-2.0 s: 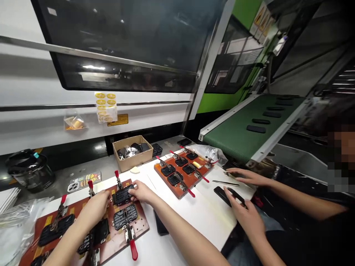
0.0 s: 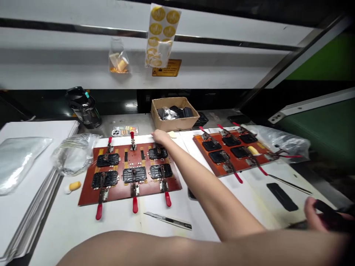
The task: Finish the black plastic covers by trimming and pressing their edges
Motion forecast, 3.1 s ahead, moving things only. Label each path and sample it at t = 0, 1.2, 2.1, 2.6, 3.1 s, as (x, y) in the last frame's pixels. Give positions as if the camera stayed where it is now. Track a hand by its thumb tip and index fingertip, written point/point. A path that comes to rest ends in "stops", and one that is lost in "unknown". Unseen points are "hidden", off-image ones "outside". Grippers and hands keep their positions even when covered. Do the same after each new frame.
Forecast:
black plastic cover: (191, 194) (149, 215) (137, 158) (136, 156) (133, 157)

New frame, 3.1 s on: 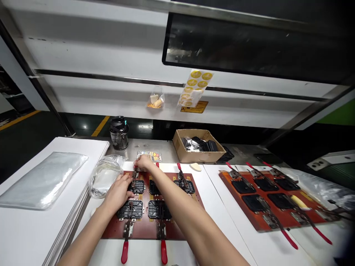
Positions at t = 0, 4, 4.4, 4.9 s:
black plastic cover: (136, 187) outside outside outside
left hand: (133, 190)/(134, 183) outside outside outside
right hand: (132, 162)/(135, 163) outside outside outside

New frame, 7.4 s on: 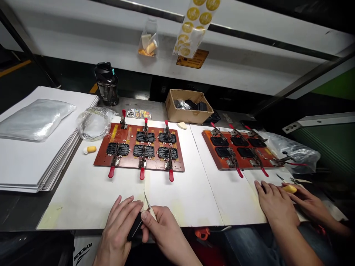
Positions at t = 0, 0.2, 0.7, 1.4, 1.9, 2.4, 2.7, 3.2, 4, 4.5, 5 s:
black plastic cover: (135, 225) (134, 225) (128, 209) (124, 197) (124, 197) (123, 199) (123, 198) (122, 196) (123, 204) (123, 204) (122, 207)
metal utility knife: (151, 210) (153, 210) (152, 214) (171, 195) (173, 197) stops
yellow pressing tool with white tip: (90, 149) (90, 149) (90, 149) (90, 149) (107, 197) (135, 199) (129, 207) (127, 206) (129, 209) (129, 206) (142, 193)
left hand: (122, 228)/(141, 206) (119, 229)/(140, 204) (115, 207)/(115, 191) (94, 168)/(95, 163) (108, 201)/(105, 190) (125, 209)/(123, 182) (124, 210)/(123, 182) (124, 209)/(122, 181) (122, 215)/(125, 186) stops
right hand: (142, 210)/(142, 232) (144, 211)/(145, 223) (140, 213)/(140, 221) (165, 194)/(163, 185) (140, 225)/(136, 215) (136, 204)/(133, 195) (133, 207)/(126, 198) (136, 210)/(128, 203) (130, 209)/(125, 202) (132, 206)/(129, 201) (139, 193)/(138, 186)

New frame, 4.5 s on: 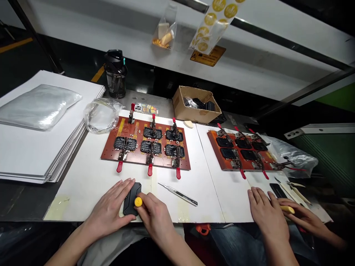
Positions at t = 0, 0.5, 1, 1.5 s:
yellow pressing tool with white tip: (138, 202) (151, 190) (141, 187) (140, 212)
right hand: (141, 202)/(138, 197) (149, 190)/(147, 182) (142, 198)/(140, 193) (142, 209)/(136, 206)

